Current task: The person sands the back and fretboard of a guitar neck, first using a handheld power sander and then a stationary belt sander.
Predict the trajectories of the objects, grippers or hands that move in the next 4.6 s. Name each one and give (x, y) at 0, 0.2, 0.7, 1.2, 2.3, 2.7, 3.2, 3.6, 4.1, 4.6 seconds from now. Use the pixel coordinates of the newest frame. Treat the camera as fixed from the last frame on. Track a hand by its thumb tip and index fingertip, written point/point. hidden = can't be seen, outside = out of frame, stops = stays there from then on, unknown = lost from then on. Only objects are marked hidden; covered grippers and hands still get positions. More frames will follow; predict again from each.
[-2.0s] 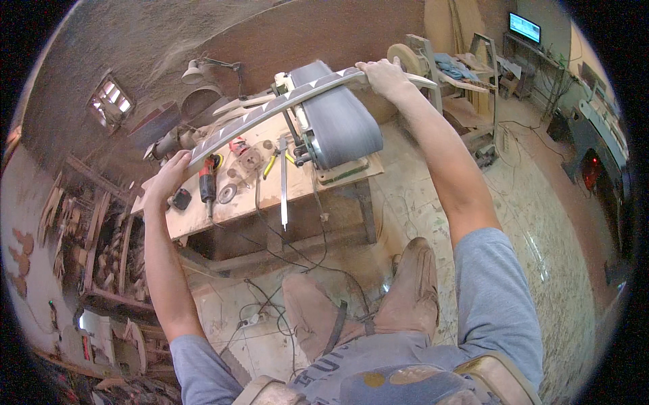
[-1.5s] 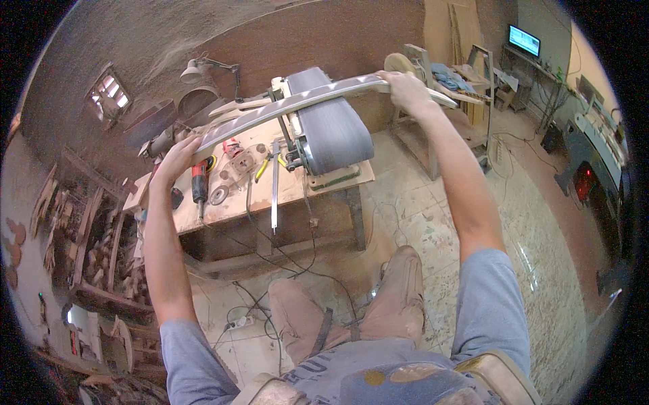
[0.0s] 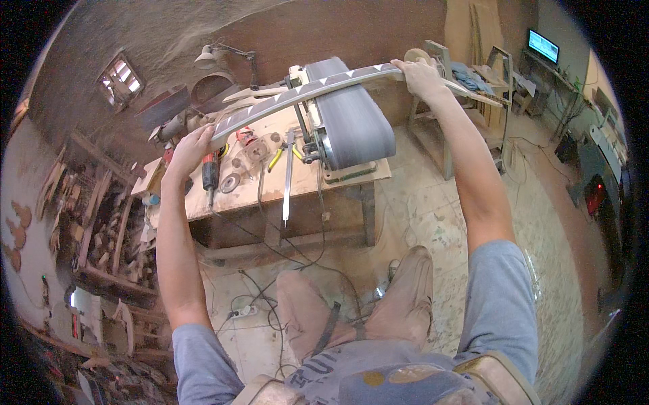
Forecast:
wooden guitar neck: (319, 87) (313, 88) (305, 89) (322, 84) (371, 74) (356, 76) (339, 79) (331, 80) (318, 84) (309, 87)
left hand: (209, 128)/(210, 126) (202, 132)/(206, 132) (191, 136)/(197, 137) (212, 125)/(213, 125) (280, 92)/(276, 94) (266, 97)/(261, 98) (244, 107)/(243, 107) (235, 112)/(233, 110) (222, 118)/(223, 117) (212, 124)/(212, 124)
right hand: (406, 73)/(393, 62) (397, 72)/(386, 64) (381, 76)/(376, 72) (409, 73)/(395, 63) (463, 79)/(449, 58) (450, 69)/(433, 56) (436, 69)/(423, 58) (423, 70)/(411, 57) (411, 68)/(399, 58) (404, 70)/(390, 58)

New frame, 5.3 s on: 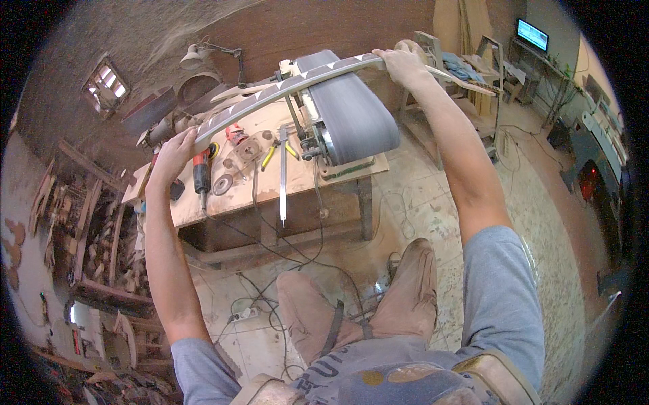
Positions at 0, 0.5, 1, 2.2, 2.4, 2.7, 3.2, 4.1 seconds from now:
wooden guitar neck: (299, 82) (294, 83) (291, 86) (338, 119) (344, 121) (356, 120) (414, 101) (359, 52)
left hand: (192, 131)/(193, 131) (187, 136)/(188, 135) (183, 138)/(185, 137) (306, 278)/(318, 271) (318, 290)/(335, 276) (345, 296)/(358, 283) (415, 262)/(415, 253) outside
right hand: (384, 61)/(374, 53) (379, 62)/(370, 54) (376, 62)/(365, 55) (488, 19)/(475, 10) (445, 65)/(432, 61) (421, 94)/(406, 82) (430, 211)/(408, 161) (459, 203)/(425, 143)

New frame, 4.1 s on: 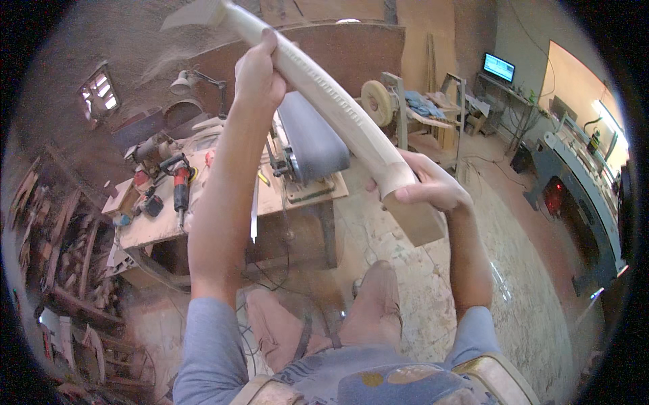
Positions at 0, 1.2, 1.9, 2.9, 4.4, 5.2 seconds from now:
wooden guitar neck: (324, 93) (311, 115) (280, 119) (319, 112) (272, 120) (326, 111)
left hand: (265, 31)/(279, 36) (253, 130)/(252, 121) (212, 143)/(216, 134) (265, 126)/(266, 119) (199, 146)/(206, 138) (274, 122)/(275, 117)
right hand: (395, 198)/(372, 160) (404, 116)/(389, 94) (364, 113)/(352, 95) (410, 103)/(398, 89) (359, 105)/(349, 94) (415, 109)/(405, 88)

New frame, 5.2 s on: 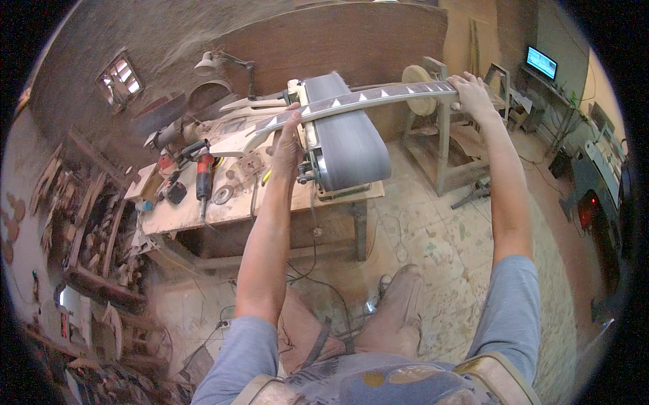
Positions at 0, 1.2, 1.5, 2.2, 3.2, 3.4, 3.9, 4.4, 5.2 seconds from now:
wooden guitar neck: (360, 99) (304, 108) (299, 109) (304, 108) (360, 99) (348, 99) (323, 104) (306, 107) (297, 110)
left hand: (298, 113)/(301, 106) (229, 133)/(236, 124) (222, 137)/(229, 126) (225, 134)/(233, 124) (302, 115)/(303, 106) (288, 118)/(289, 108) (258, 126)/(261, 117) (234, 132)/(241, 122) (220, 135)/(228, 125)
right hand: (460, 102)/(450, 77) (407, 96)/(395, 78) (402, 96)/(391, 78) (409, 94)/(398, 79) (457, 97)/(446, 75) (453, 93)/(439, 73) (426, 90)/(417, 74) (412, 88)/(400, 74) (404, 98)/(396, 80)

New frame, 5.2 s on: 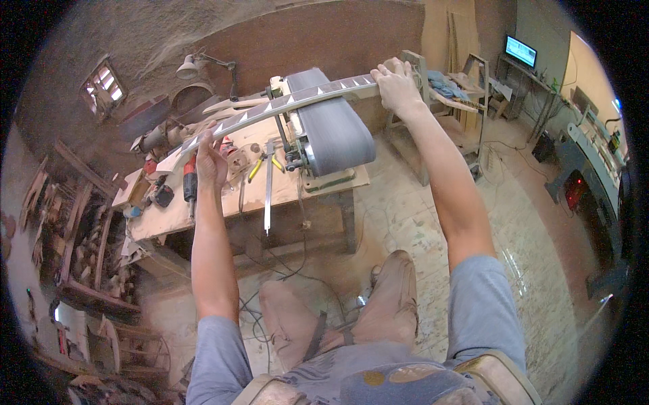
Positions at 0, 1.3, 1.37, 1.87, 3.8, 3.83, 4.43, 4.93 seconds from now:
wooden guitar neck: (282, 104) (300, 99) (295, 99) (275, 109) (271, 229) stops
left hand: (208, 132)/(215, 122) (240, 120)/(244, 112) (231, 123)/(236, 115) (208, 133)/(214, 125) (223, 152)/(239, 151) (224, 152)/(240, 151) (233, 156)/(252, 148) (223, 155)/(247, 146)
right hand: (385, 89)/(377, 72) (408, 80)/(399, 69) (403, 82)/(393, 69) (387, 87)/(373, 74) (311, 345)/(314, 284) (311, 345)/(314, 285) (311, 359)/(311, 289) (325, 377)/(313, 302)

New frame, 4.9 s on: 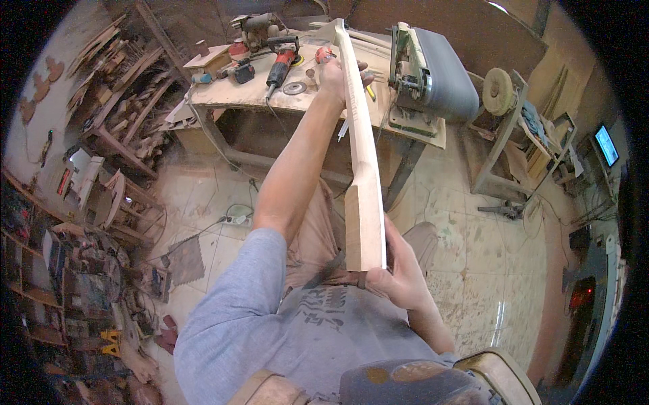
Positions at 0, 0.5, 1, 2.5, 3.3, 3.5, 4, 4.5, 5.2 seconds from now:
wooden guitar neck: (360, 127) (363, 100) (376, 83) (416, 65) (421, 46) (447, 42) (460, 69) (443, 57) (452, 60)
left hand: (334, 56)/(359, 60) (334, 46)/(352, 46) (343, 35)/(360, 33) outside outside outside (399, 35)/(405, 35) (389, 40)/(387, 35) (408, 46)/(403, 39)
right hand: (363, 276)/(373, 204) (391, 263)/(393, 166) (433, 229)/(416, 149) (481, 130)/(415, 145) (443, 167)/(427, 123) (485, 180)/(477, 134) (539, 132)/(533, 111) (517, 98)/(513, 79) (523, 100)/(520, 82)

